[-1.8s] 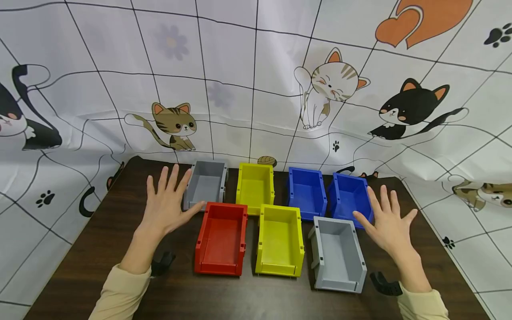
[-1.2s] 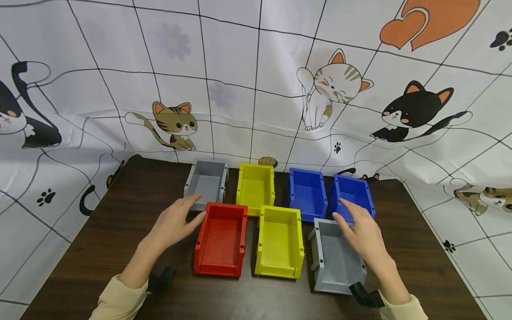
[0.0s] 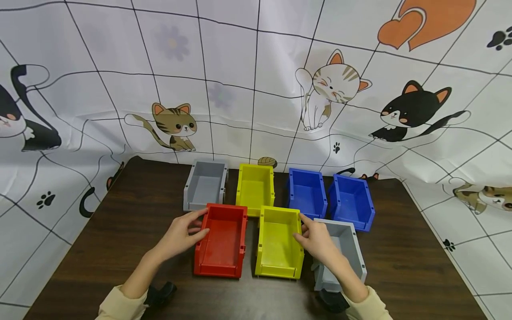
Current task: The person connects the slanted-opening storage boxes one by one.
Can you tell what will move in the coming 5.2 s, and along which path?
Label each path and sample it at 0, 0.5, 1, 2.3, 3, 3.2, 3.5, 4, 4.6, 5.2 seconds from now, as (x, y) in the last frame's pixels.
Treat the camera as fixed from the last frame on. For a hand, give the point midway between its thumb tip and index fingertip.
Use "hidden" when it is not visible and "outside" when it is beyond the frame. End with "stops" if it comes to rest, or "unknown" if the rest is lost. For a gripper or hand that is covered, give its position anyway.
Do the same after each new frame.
yellow storage box: (280, 242) (281, 242) (279, 237) (270, 236) (269, 236) (269, 236) (268, 237) (267, 238) (266, 240) (264, 244)
right hand: (293, 224) (295, 221) (294, 217) (288, 214) (268, 211) (250, 218) unknown

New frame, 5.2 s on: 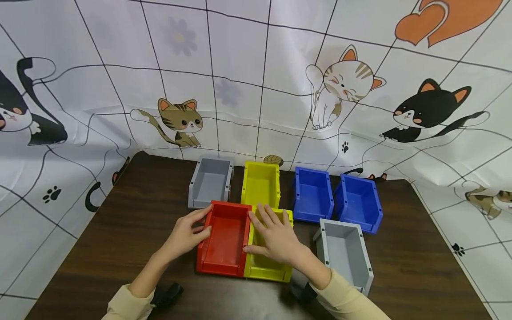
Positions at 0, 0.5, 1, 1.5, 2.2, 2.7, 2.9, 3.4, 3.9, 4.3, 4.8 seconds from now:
right hand: (244, 229) (246, 226) (264, 214) (287, 209) (334, 215) (352, 225) (354, 228) (356, 234) (356, 235) (357, 235) (351, 230)

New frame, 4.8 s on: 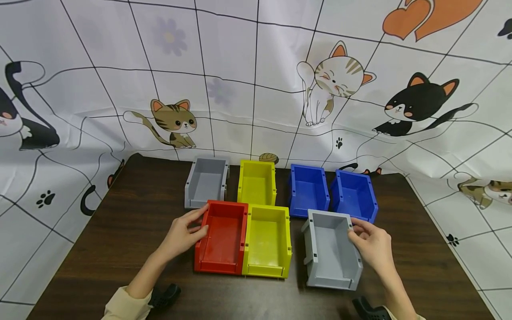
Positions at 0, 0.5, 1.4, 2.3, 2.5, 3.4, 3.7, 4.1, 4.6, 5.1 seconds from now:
gray storage box: (332, 250) (326, 244) (320, 238) (318, 237) (318, 237) (316, 239) (315, 239) (315, 240) stops
right hand: (346, 225) (340, 220) (336, 216) (331, 213) (330, 213) (288, 220) unknown

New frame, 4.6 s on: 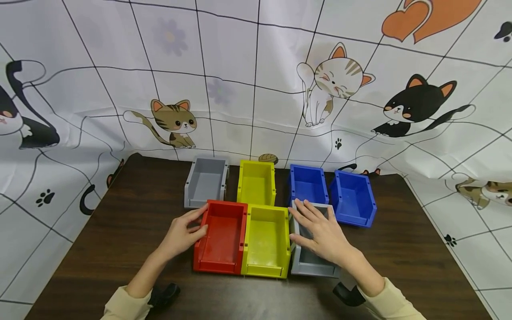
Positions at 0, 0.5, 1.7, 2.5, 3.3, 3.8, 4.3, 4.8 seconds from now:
red storage box: (221, 237) (220, 238) (221, 236) (220, 236) (221, 237) (221, 237) (216, 236) (210, 235)
yellow storage box: (266, 242) (266, 242) (266, 242) (266, 242) (266, 242) (266, 242) (262, 240) (256, 237)
gray storage box: (314, 240) (311, 242) (312, 242) hidden (312, 244) (312, 244) (307, 241) (301, 239)
left hand: (205, 215) (205, 216) (205, 216) (204, 215) (205, 215) (205, 215) (199, 214) (193, 213)

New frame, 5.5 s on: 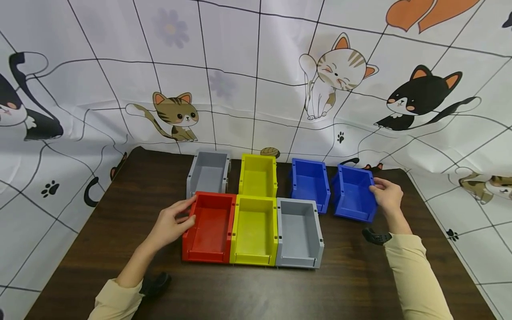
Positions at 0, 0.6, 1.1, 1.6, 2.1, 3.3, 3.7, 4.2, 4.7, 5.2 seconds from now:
blue storage box: (355, 193) (374, 203) (378, 214) (362, 221) (350, 226) (347, 230) (346, 231) (345, 233) (343, 235) (341, 237)
right hand: (369, 182) (389, 193) (392, 202) (375, 205) (364, 208) (321, 206) unknown

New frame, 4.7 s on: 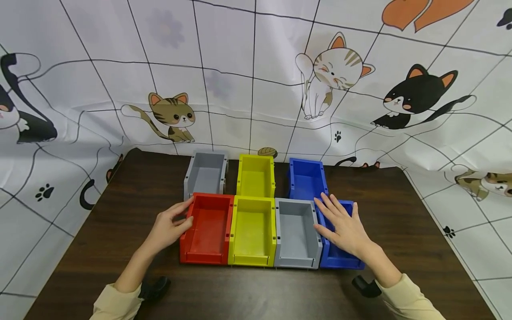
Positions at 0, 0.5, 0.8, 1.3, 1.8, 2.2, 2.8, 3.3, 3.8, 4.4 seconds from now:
red storage box: (207, 228) (207, 228) (208, 229) (200, 229) (186, 229) (177, 229) stops
yellow storage box: (253, 231) (253, 231) (253, 231) (245, 230) (233, 231) (223, 230) stops
gray storage box: (298, 233) (298, 233) (298, 233) (290, 232) (277, 232) (268, 232) stops
blue storage box: (342, 235) (340, 236) (340, 236) (334, 235) (321, 234) (313, 233) (309, 234) stops
blue storage box: (307, 183) (307, 183) (307, 183) (307, 183) (307, 183) (307, 182) (308, 182) (314, 184) (338, 189) (365, 207)
left hand: (190, 208) (190, 207) (191, 207) (184, 207) (170, 208) (160, 208) (157, 208) stops
right hand: (311, 212) (309, 215) (309, 216) (325, 188) (327, 167) (319, 169) (317, 172) (325, 174) (352, 178) (377, 192)

